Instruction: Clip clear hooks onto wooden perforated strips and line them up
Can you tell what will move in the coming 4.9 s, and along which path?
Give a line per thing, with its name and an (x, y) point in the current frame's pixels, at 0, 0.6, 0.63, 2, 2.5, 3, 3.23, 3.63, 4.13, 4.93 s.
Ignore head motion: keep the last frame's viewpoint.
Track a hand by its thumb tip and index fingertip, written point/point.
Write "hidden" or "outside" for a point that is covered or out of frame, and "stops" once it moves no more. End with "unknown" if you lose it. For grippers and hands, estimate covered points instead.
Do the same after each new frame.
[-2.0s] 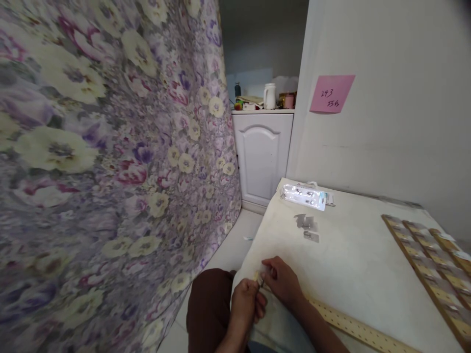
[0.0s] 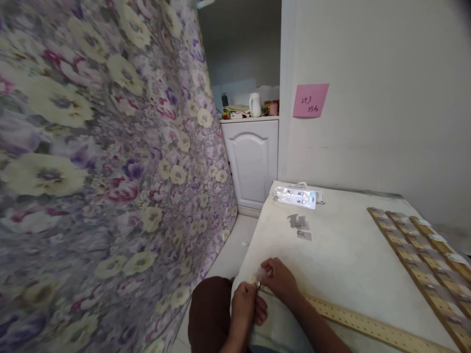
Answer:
clear adhesive hook: (261, 277) (256, 263) stops
clear adhesive hook: (304, 234) (304, 234) (304, 234) (304, 234) (298, 227) (288, 278) (285, 294) (277, 291) (270, 270) (268, 264)
right hand: (262, 278)/(263, 268) (286, 285)/(281, 273) (291, 288)/(286, 276) (309, 246)/(306, 244) (300, 229)/(297, 230) (296, 277)/(295, 280) (294, 300)/(289, 304) (291, 285)/(284, 275) (277, 265)/(271, 261) (277, 262)/(270, 257)

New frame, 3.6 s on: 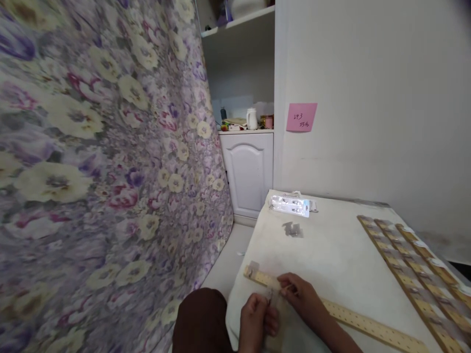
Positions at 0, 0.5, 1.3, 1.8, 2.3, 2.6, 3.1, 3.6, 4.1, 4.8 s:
clear adhesive hook: (272, 297) (266, 278) (264, 272) stops
left hand: (268, 293)/(268, 307) (263, 278)/(265, 292) (263, 274)/(265, 287) stops
right hand: (286, 290)/(279, 281) (273, 272)/(267, 267) (272, 269)/(266, 264) (273, 268)/(267, 264) (272, 269)/(267, 264) (271, 270)/(267, 265) (271, 270)/(268, 266) (271, 271)/(267, 266) (269, 274)/(267, 267) (270, 276)/(268, 266)

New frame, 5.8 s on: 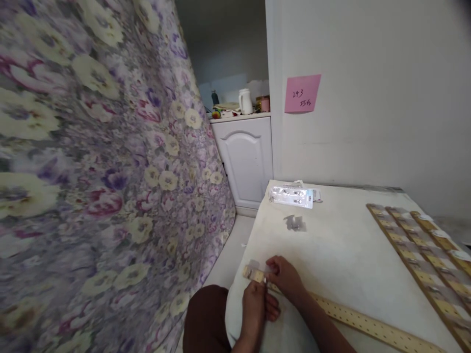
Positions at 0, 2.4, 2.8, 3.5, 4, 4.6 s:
clear adhesive hook: hidden (312, 249) (313, 262) (299, 301) (288, 283) (286, 281)
right hand: (270, 276)/(268, 266) (322, 253)/(322, 256) (323, 263)/(325, 270) (305, 292)/(309, 299) (294, 276)/(290, 276) (293, 275)/(288, 272)

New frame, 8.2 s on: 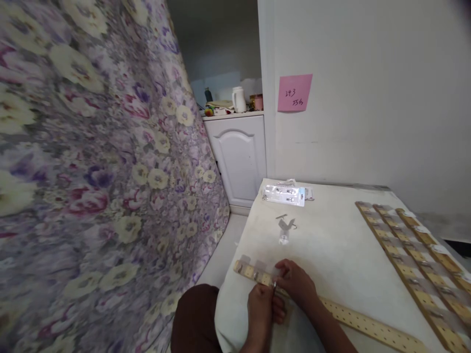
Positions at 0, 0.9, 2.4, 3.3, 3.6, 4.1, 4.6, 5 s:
clear adhesive hook: (284, 238) (284, 238) (283, 241) (312, 305) (316, 315) (319, 326) (313, 309) (308, 307)
left hand: (272, 280)/(274, 294) (267, 283)/(273, 291) (268, 277)/(269, 293) (303, 302)/(302, 314) (314, 317)/(315, 330) (308, 308)/(307, 324) (312, 319)/(307, 323) (308, 312)/(303, 318)
right hand: (279, 280)/(277, 270) (277, 276)/(279, 269) (290, 239)/(290, 242) (322, 319)/(317, 324) (324, 307)/(323, 312) (319, 316)/(323, 318) (315, 297)/(319, 301) (313, 297)/(308, 290)

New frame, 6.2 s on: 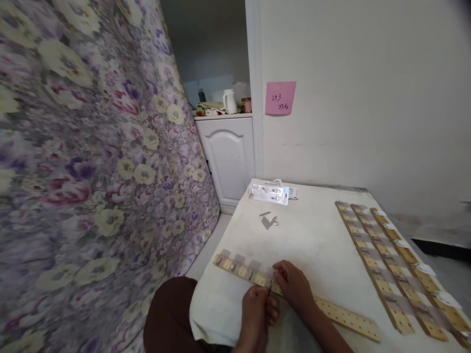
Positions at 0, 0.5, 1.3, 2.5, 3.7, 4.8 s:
right hand: (279, 274)/(274, 270) (279, 274)/(274, 271) (277, 276)/(274, 270) (276, 279)/(274, 270) (274, 279)/(274, 267) (277, 222)/(274, 222)

